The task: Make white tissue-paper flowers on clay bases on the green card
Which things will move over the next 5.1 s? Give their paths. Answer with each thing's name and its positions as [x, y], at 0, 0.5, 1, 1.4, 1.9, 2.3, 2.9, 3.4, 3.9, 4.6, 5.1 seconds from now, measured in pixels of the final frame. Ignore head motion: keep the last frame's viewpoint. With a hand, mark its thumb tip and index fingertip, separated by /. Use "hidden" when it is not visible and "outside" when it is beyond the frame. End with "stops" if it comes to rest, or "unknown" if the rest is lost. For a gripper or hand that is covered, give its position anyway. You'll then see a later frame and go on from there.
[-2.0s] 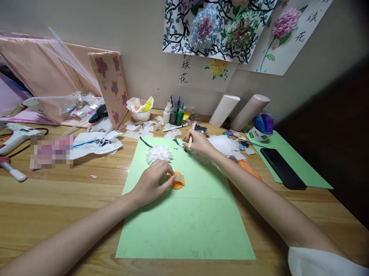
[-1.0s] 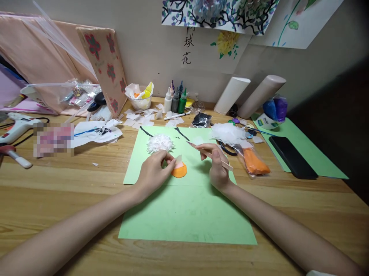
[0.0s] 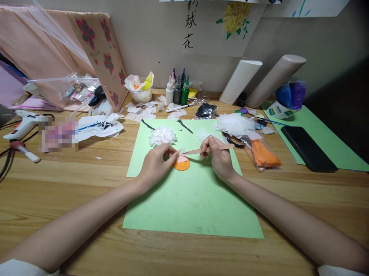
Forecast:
wooden craft stick: [208, 150] [205, 152] [205, 152] [204, 155] [203, 146] [204, 145] [215, 144] [222, 136] [214, 144] [219, 143] [211, 164]
white tissue-paper square: hidden hidden hidden hidden hidden hidden hidden [204, 138] [194, 150] [186, 168] [180, 157]
left hand: [177, 154]/[176, 156] [177, 153]/[177, 155] [177, 153]/[178, 154] [181, 154]/[183, 151] [178, 153]/[179, 151] [177, 153]/[178, 151] [171, 148]/[174, 148] [168, 146]/[174, 147] [179, 154]/[182, 148] [185, 167]/[178, 171] [177, 157]/[171, 162]
right hand: [211, 137]/[205, 151] [203, 141]/[199, 154] [199, 147]/[189, 155] [194, 150]/[191, 156] [192, 149]/[189, 153] [194, 148]/[191, 152] [207, 138]/[208, 135] [210, 134]/[213, 135] [201, 147]/[207, 149] [209, 136]/[211, 135] [209, 160]/[198, 170]

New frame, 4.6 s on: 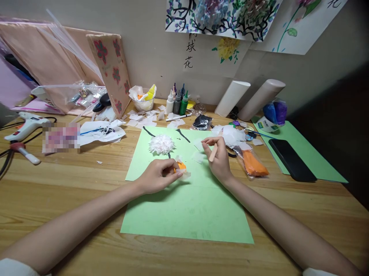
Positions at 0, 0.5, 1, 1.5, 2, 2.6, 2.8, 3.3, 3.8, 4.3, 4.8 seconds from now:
wooden craft stick: [214, 153] [206, 171] [199, 170] [198, 163] [202, 168] [198, 167] stops
white tissue-paper square: [184, 174] [178, 164] stops
left hand: [182, 173]/[176, 177] [175, 164]/[170, 169] [177, 162]/[172, 165] [172, 158]/[174, 163] [173, 158]/[172, 166] [172, 158]/[172, 166] [172, 158]/[172, 166] [173, 158]/[175, 163] stops
right hand: [205, 145]/[207, 144] [204, 167]/[195, 176] [195, 168]/[188, 174] [193, 155]/[189, 168] [196, 161]/[189, 171] [194, 161]/[189, 171] [194, 160]/[189, 170] stops

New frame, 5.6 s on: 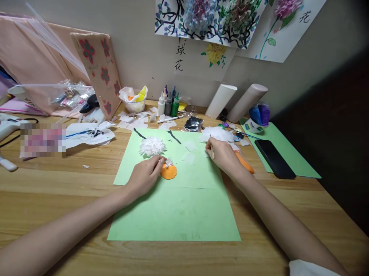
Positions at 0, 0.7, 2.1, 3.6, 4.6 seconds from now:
wooden craft stick: [212, 150] [192, 157] [187, 153] stops
white tissue-paper square: [207, 152] [170, 167] [165, 163] stops
left hand: [162, 159]/[165, 163] [169, 168]/[170, 164] [162, 160]/[163, 164] stops
right hand: [210, 149]/[207, 149] [179, 162]/[184, 160] [197, 137]/[186, 158] [190, 140]/[183, 161] [188, 142]/[184, 163]

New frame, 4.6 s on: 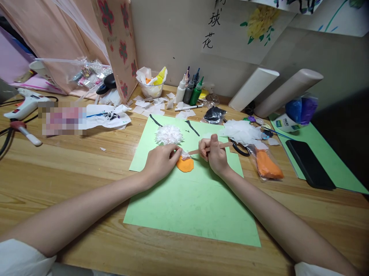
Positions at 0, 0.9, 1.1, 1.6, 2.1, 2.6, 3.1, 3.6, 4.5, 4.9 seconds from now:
wooden craft stick: [210, 149] [209, 149] [227, 141] [217, 142] [214, 145] [211, 152] [217, 146] [216, 155] stops
white tissue-paper square: hidden hidden [214, 150] [214, 150] [211, 155] [207, 166] [193, 158] [193, 159] [191, 159] [189, 160]
left hand: [180, 150]/[180, 155] [181, 150]/[181, 154] [179, 148]/[180, 153] [174, 146]/[171, 154] [182, 158]/[186, 156] [183, 160]/[181, 164] [182, 158]/[177, 164] stops
right hand: [214, 134]/[205, 157] [208, 135]/[205, 158] [223, 129]/[215, 146] [208, 151]/[213, 146] [208, 154]/[211, 148] [202, 162]/[207, 155] [212, 144]/[209, 151] [216, 141]/[211, 163] [215, 141]/[209, 162] [211, 142]/[208, 163]

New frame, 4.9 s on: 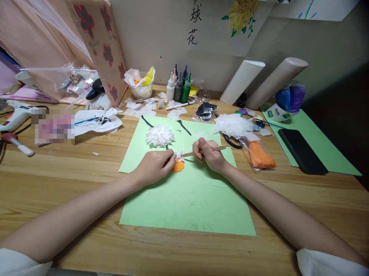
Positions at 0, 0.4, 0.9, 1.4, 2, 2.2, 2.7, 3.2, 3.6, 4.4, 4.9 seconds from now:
wooden craft stick: [204, 151] [206, 151] [203, 152] [224, 133] [212, 132] [212, 134] [219, 130] [226, 124] [214, 135] [196, 155] [209, 157]
white tissue-paper square: [201, 136] [201, 136] [201, 136] [201, 136] [202, 139] [202, 139] [205, 136] [216, 124] [206, 128] [180, 156] [180, 158]
left hand: [175, 157]/[169, 165] [175, 157]/[169, 165] [175, 157]/[169, 165] [170, 149]/[162, 159] stops
right hand: [199, 138]/[200, 159] [205, 137]/[203, 161] [199, 139]/[199, 159] [215, 125]/[215, 137] [202, 139]/[207, 134] [203, 140]/[207, 136] [209, 130]/[214, 131] [225, 123]/[220, 123] [212, 133]/[208, 136] [184, 157]/[190, 156] [211, 141]/[204, 164]

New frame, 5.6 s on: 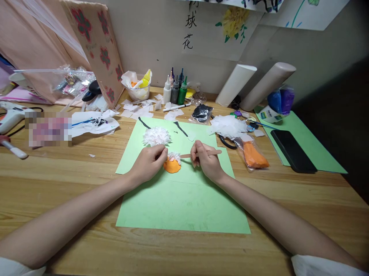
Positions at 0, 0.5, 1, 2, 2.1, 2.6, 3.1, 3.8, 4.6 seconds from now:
wooden craft stick: [200, 154] [204, 157] [201, 156] [210, 147] [208, 136] [203, 142] [193, 149] [196, 153] [185, 164]
white tissue-paper square: [191, 137] [191, 137] [191, 137] [191, 137] [191, 137] [192, 137] [174, 155] [168, 156] [167, 159]
left hand: [167, 150]/[162, 162] [167, 151]/[162, 162] [167, 150]/[162, 162] [166, 150]/[160, 161] [166, 150]/[160, 161] [165, 149]/[159, 161] [170, 153]/[170, 152] [165, 154]/[163, 157] [165, 157]/[164, 159]
right hand: [197, 142]/[194, 160] [202, 142]/[198, 164] [198, 143]/[195, 163] [208, 134]/[204, 145] [205, 131]/[202, 135] [196, 139]/[195, 139] [184, 149]/[182, 149] [194, 153]/[189, 152] [182, 165]/[174, 165]

